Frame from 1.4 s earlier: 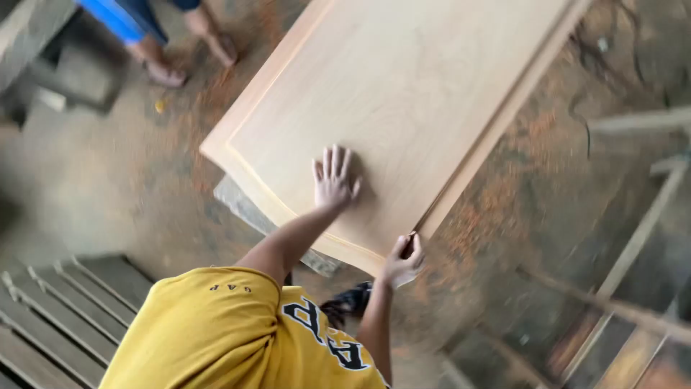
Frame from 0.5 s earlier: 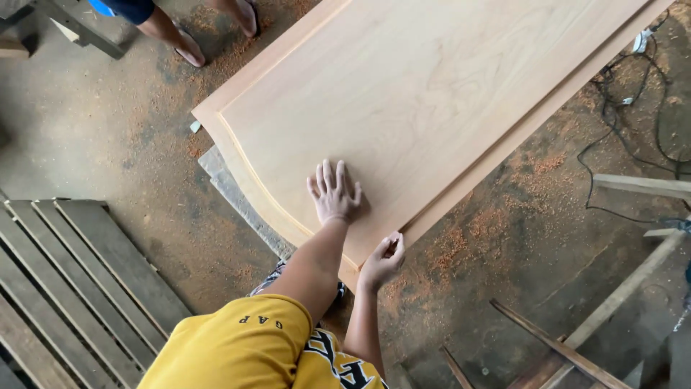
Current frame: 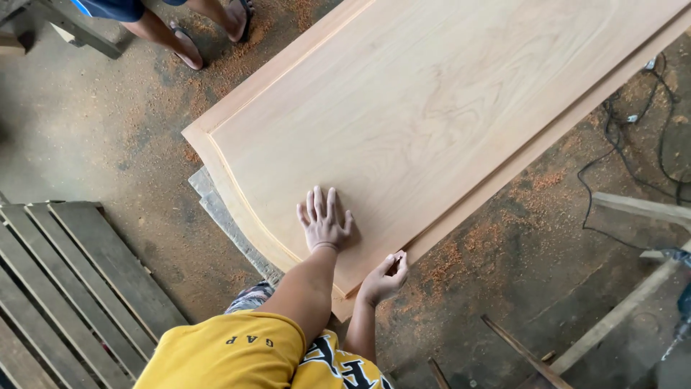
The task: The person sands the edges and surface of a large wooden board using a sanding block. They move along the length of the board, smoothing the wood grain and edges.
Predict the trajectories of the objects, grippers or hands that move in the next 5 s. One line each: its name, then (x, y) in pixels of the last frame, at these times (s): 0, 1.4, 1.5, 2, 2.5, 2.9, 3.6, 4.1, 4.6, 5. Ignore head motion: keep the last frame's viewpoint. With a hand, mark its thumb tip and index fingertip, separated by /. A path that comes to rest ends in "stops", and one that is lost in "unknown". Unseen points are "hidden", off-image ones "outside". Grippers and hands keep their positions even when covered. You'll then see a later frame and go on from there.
small folded piece of sandpaper: (398, 257) (355, 291) (342, 304) (364, 289) (369, 282) (373, 276) (356, 295) (373, 287) (358, 291) (434, 239)
left hand: (350, 215)/(332, 189) (349, 211)/(334, 186) (339, 206)/(332, 186) (339, 203)/(328, 176) (336, 205)/(326, 177) (335, 208)/(330, 180) (334, 209)/(328, 181) (337, 206)/(332, 178) stops
right hand: (394, 255)/(407, 253) (353, 288)/(361, 287) (337, 303)/(347, 304) (360, 294)/(367, 292) (449, 210)/(452, 207) (368, 275)/(373, 273) (353, 297)/(359, 296) (369, 290)/(372, 288) (354, 294)/(357, 293) (430, 243)/(436, 241)

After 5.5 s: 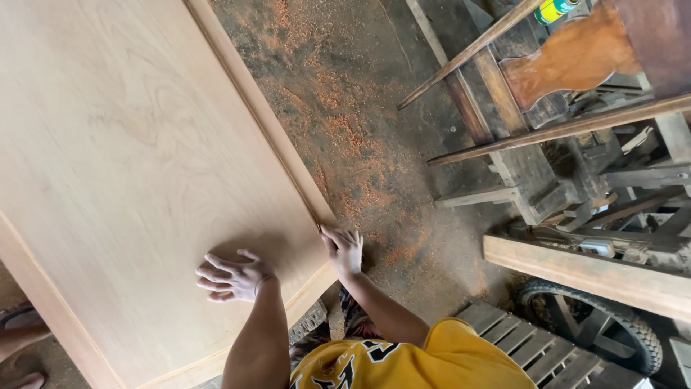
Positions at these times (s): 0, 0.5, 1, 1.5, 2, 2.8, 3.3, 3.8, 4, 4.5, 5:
small folded piece of sandpaper: (322, 230) (314, 216) (235, 94) (239, 97) (276, 166) (305, 199) (333, 244) (335, 245) (330, 225) (267, 143) (268, 150)
left hand: (240, 254)/(208, 256) (241, 251)/(207, 254) (242, 255)/(208, 262) (242, 254)/(207, 260) (244, 255)/(208, 258) (242, 250)/(209, 256) (243, 252)/(209, 259) (242, 251)/(209, 256) (235, 237)/(213, 257) (233, 231)/(208, 250) (229, 228)/(201, 249)
right hand: (323, 233)/(320, 227) (314, 219)/(314, 221) (236, 97)/(237, 96) (239, 101)/(239, 97) (280, 171)/(275, 165) (303, 209)/(305, 195) (336, 247)/(333, 242) (339, 252)/(334, 245) (331, 232)/(330, 227) (270, 145)/(265, 139) (273, 154)/(264, 146)

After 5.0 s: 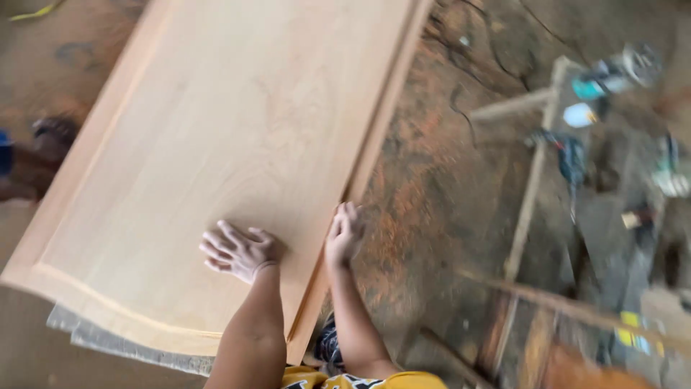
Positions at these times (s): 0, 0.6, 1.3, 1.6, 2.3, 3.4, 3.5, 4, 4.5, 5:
small folded piece of sandpaper: (339, 210) (364, 162) (372, 148) (362, 164) (364, 165) (370, 146) (380, 126) (374, 142) (377, 139) (351, 200)
right hand: (339, 216)/(340, 205) (361, 170)/(367, 158) (370, 159)/(376, 143) (359, 177)/(369, 155) (364, 178)/(368, 156) (366, 157)/(373, 137) (377, 135)/(383, 119) (367, 154)/(374, 138) (375, 145)/(382, 135) (349, 207)/(355, 203)

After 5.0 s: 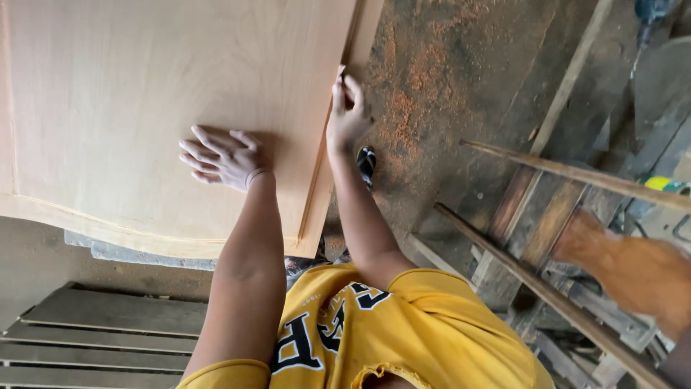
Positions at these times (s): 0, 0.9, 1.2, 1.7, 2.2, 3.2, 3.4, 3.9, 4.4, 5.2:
small folded piece of sandpaper: (341, 73) (347, 54) (319, 175) (332, 90) (333, 65) (316, 180) (331, 119) (325, 141) (332, 124) (340, 152)
right hand: (339, 83)/(346, 77) (342, 65)/(350, 57) (311, 182)/(320, 173) (327, 98)/(335, 84) (335, 70)/(331, 60) (313, 189)/(313, 188) (328, 130)/(333, 124) (325, 150)/(327, 147) (327, 134)/(329, 137) (345, 139)/(351, 121)

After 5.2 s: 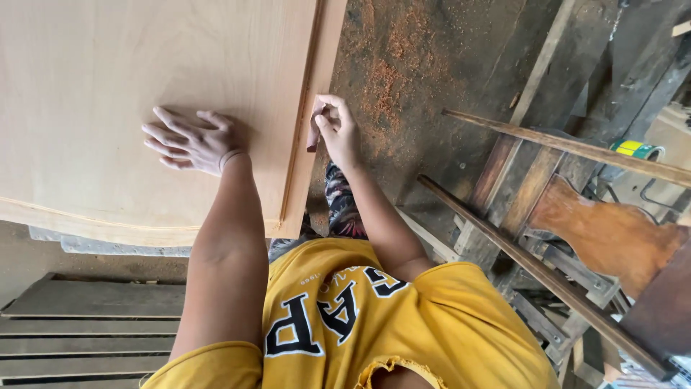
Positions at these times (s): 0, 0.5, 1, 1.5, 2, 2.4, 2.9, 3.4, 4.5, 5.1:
small folded piece of sandpaper: (315, 128) (310, 105) (279, 88) (279, 76) (296, 46) outside outside (293, 33) outside outside
left hand: (203, 116)/(157, 109) (205, 117)/(161, 111) (201, 103)/(149, 97) (205, 101)/(157, 98) (171, 44)/(150, 86) (169, 44)/(148, 87) (169, 46)/(148, 88) (169, 45)/(146, 87) (167, 46)/(144, 87) (172, 61)/(148, 100)
right hand: (320, 113)/(325, 93) (296, 99)/(319, 82) (262, 123)/(262, 113) (283, 90)/(272, 82) (287, 51)/(303, 51) outside outside (301, 34)/(284, 29) outside outside

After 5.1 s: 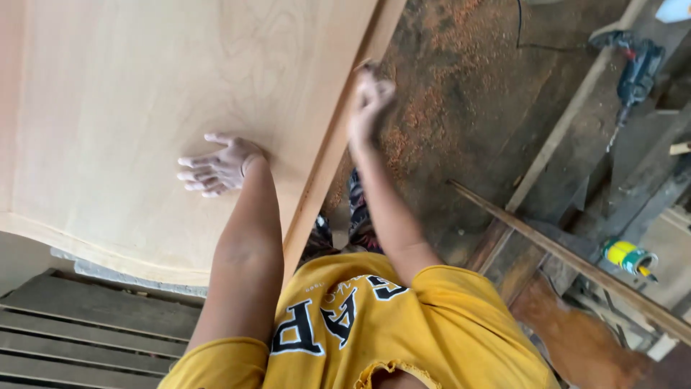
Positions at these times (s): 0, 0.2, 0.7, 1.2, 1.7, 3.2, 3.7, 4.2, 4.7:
small folded piece of sandpaper: (366, 72) (324, 143) (336, 110) (367, 30) hidden (314, 123) outside outside outside
left hand: (205, 136)/(177, 163) (206, 137)/(179, 162) (206, 133)/(191, 159) (204, 139)/(182, 160) (205, 139)/(177, 163) (203, 129)/(200, 154) (208, 130)/(179, 145) (214, 133)/(184, 153) (209, 128)/(179, 149)
right hand: (370, 79)/(369, 90) (322, 157)/(325, 141) (331, 125)/(334, 110) (357, 51)/(363, 32) (379, 14)/outside (317, 135)/(313, 121) outside (364, 8)/outside outside

